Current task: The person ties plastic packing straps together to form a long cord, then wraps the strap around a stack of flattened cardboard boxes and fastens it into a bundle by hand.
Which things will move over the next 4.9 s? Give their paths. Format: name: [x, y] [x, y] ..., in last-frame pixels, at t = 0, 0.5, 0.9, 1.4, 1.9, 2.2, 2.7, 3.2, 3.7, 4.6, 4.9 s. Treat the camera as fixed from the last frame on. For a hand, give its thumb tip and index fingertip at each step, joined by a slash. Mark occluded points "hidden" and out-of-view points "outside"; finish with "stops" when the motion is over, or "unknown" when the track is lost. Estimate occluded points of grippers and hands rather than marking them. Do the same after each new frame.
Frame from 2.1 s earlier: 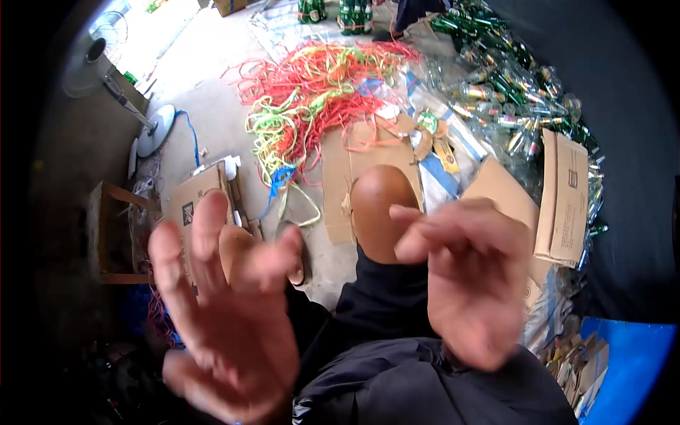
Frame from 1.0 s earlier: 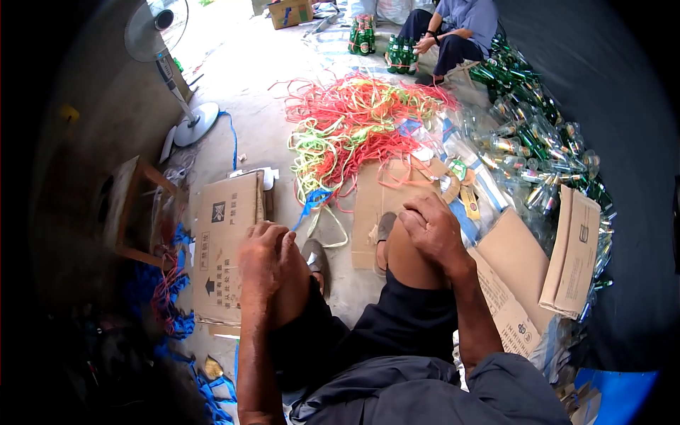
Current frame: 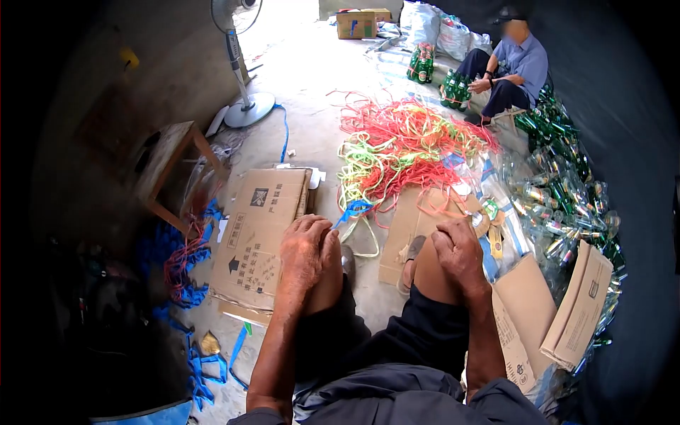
left hand: [332, 233]/[329, 225] [327, 244]/[322, 230] [325, 246]/[322, 235] [342, 252]/[340, 240] [299, 242]/[308, 235] [273, 275]/[281, 252] [256, 255]/[248, 245] [258, 255]/[249, 241] [252, 276]/[247, 258] [266, 270]/[262, 265] [272, 253]/[265, 246]
right hand: [439, 236]/[442, 228] [413, 237]/[413, 228] [400, 226]/[401, 221] [405, 224]/[404, 218] [408, 224]/[406, 220] [405, 224]/[402, 218] [398, 220]/[397, 215] [391, 221]/[390, 216] [396, 222]/[396, 214] [362, 201]/[360, 201] [352, 212]/[348, 210]

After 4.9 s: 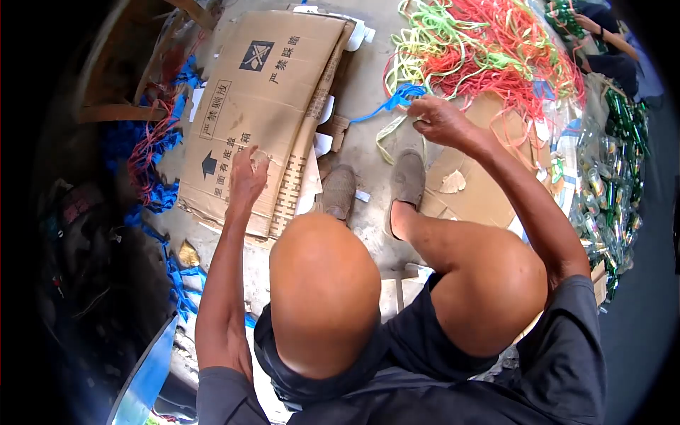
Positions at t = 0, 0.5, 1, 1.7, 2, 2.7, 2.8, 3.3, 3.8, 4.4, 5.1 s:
blue plastic packing strap: [402, 96] [402, 96] [366, 101] [385, 112] [377, 120] [341, 104] [340, 102] [341, 97] [343, 95] [346, 102] [342, 98]
left hand: [265, 160]/[254, 146] [271, 138]/[258, 135] [273, 138]/[257, 135] [272, 138]/[256, 133] [273, 139]/[255, 133] [239, 121]/[233, 116] [217, 104]/[213, 101] [201, 75]/[202, 81] [202, 81]/[203, 89] [186, 79]/[185, 76] [181, 71]/[183, 67]
right hand: [418, 123]/[411, 116] [384, 109]/[377, 103] [381, 90]/[381, 91] [322, 81]/[327, 85] [276, 95]/[278, 93] [263, 116]/[268, 110] stops

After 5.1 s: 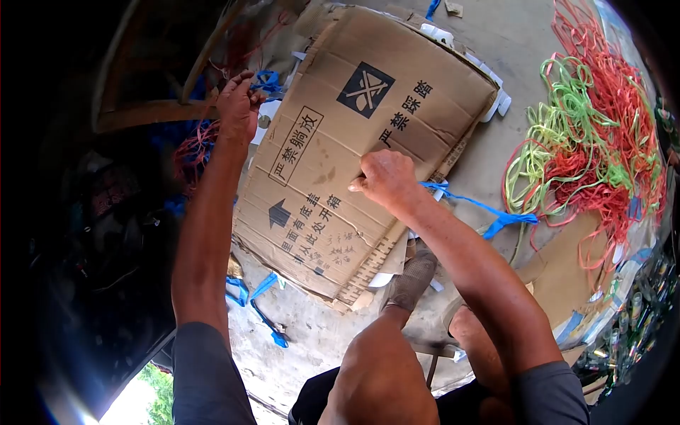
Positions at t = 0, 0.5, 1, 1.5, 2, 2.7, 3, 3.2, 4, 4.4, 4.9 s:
blue plastic packing strap: [463, 199] [467, 201] [274, 147] [465, 357] [520, 415] [482, 413] outside outside [233, 366] [353, 146] [419, 166]
left hand: [248, 78]/[252, 72] [261, 74]/[263, 74] [222, 96]/[234, 91] [127, 161]/[161, 140] [99, 300]/[124, 226] [135, 357]/[151, 327] [128, 377]/[138, 342] [170, 419]/[187, 387] unknown
right hand: [354, 185]/[368, 174] [360, 187]/[368, 176] [405, 203]/[398, 198] [496, 354]/[479, 338] unknown

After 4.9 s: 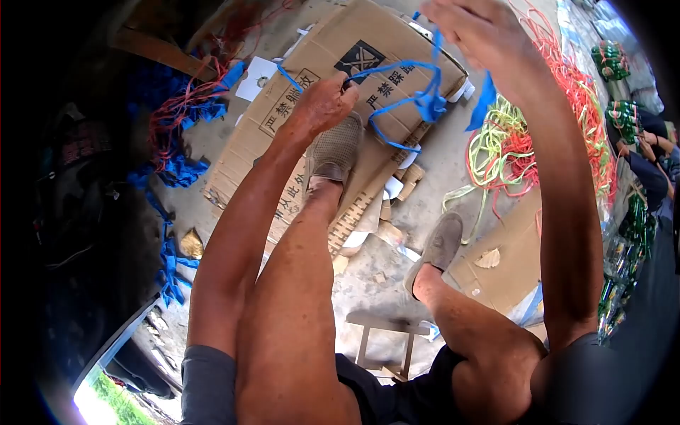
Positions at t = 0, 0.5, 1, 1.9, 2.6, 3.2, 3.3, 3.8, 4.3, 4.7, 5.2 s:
blue plastic packing strap: [425, 90] [390, 71] [447, 92] [388, 105] [370, 98] [354, 106] [355, 106] [353, 115] [361, 110] [368, 110] [375, 101]
left hand: [354, 88]/[345, 92] [345, 96]/[335, 101] [309, 77]/[315, 94] [361, 115]/[351, 94] [351, 94]/[358, 105] [349, 94]/[348, 104] [349, 96]/[346, 109] [351, 102]/[347, 108] [358, 98]/[360, 93] [360, 102]/[366, 95] [358, 98]/[362, 90]

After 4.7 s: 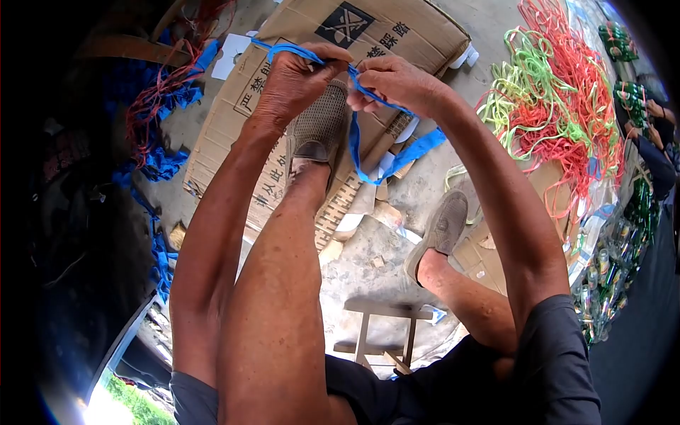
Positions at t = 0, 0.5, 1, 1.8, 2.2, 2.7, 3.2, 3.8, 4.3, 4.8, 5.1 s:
blue plastic packing strap: [354, 76] [361, 64] [367, 56] [353, 85] [350, 86] [370, 71] [366, 60] [349, 69] [347, 71] [351, 80] [355, 73]
left hand: [344, 67]/[350, 59] [341, 62]/[345, 53] [333, 61]/[339, 64] [341, 63]/[348, 54] [347, 72]/[354, 64] [345, 62]/[351, 53] [347, 66]/[352, 56] [277, 45]/[263, 56] [246, 27]/[267, 41] [259, 37]/[259, 57] [249, 14]/[254, 37]
right hand: [357, 79]/[349, 87] [422, 44]/[427, 41] [549, 73]/[561, 76] [380, 74]/[377, 71] [356, 77]/[341, 94] [385, 6]/[382, 8] [549, 25]/[538, 17] [481, 87]/[476, 90] [438, 120]/[445, 125] [439, 112]/[455, 122] [456, 103]/[463, 110]

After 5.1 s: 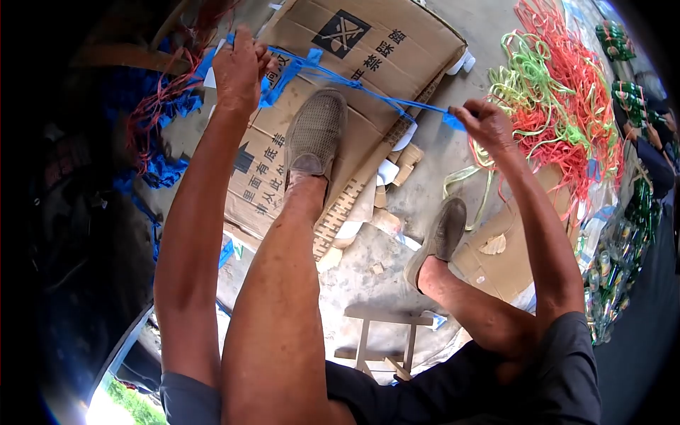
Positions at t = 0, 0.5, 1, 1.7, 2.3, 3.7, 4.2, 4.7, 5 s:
blue plastic packing strap: [351, 83] [365, 79] [362, 78] [368, 65] [387, 65] [360, 81] [356, 79] [355, 89] [363, 79]
left hand: [245, 25]/[250, 47] outside/[399, 6] outside [380, 79]/[376, 87] [379, 75]/[376, 84] [348, 23]/[336, 57] [321, 25]/[323, 53] [311, 36]/[312, 62] [328, 17]/[331, 46]
right hand: [452, 110]/[460, 116] [380, 30]/[384, 27] [376, 15]/[389, 33] [381, 8]/[391, 25] [445, 81]/[438, 97] [412, 46]/[422, 75] [419, 55]/[420, 77] [415, 63]/[419, 83] [403, 54]/[402, 73]

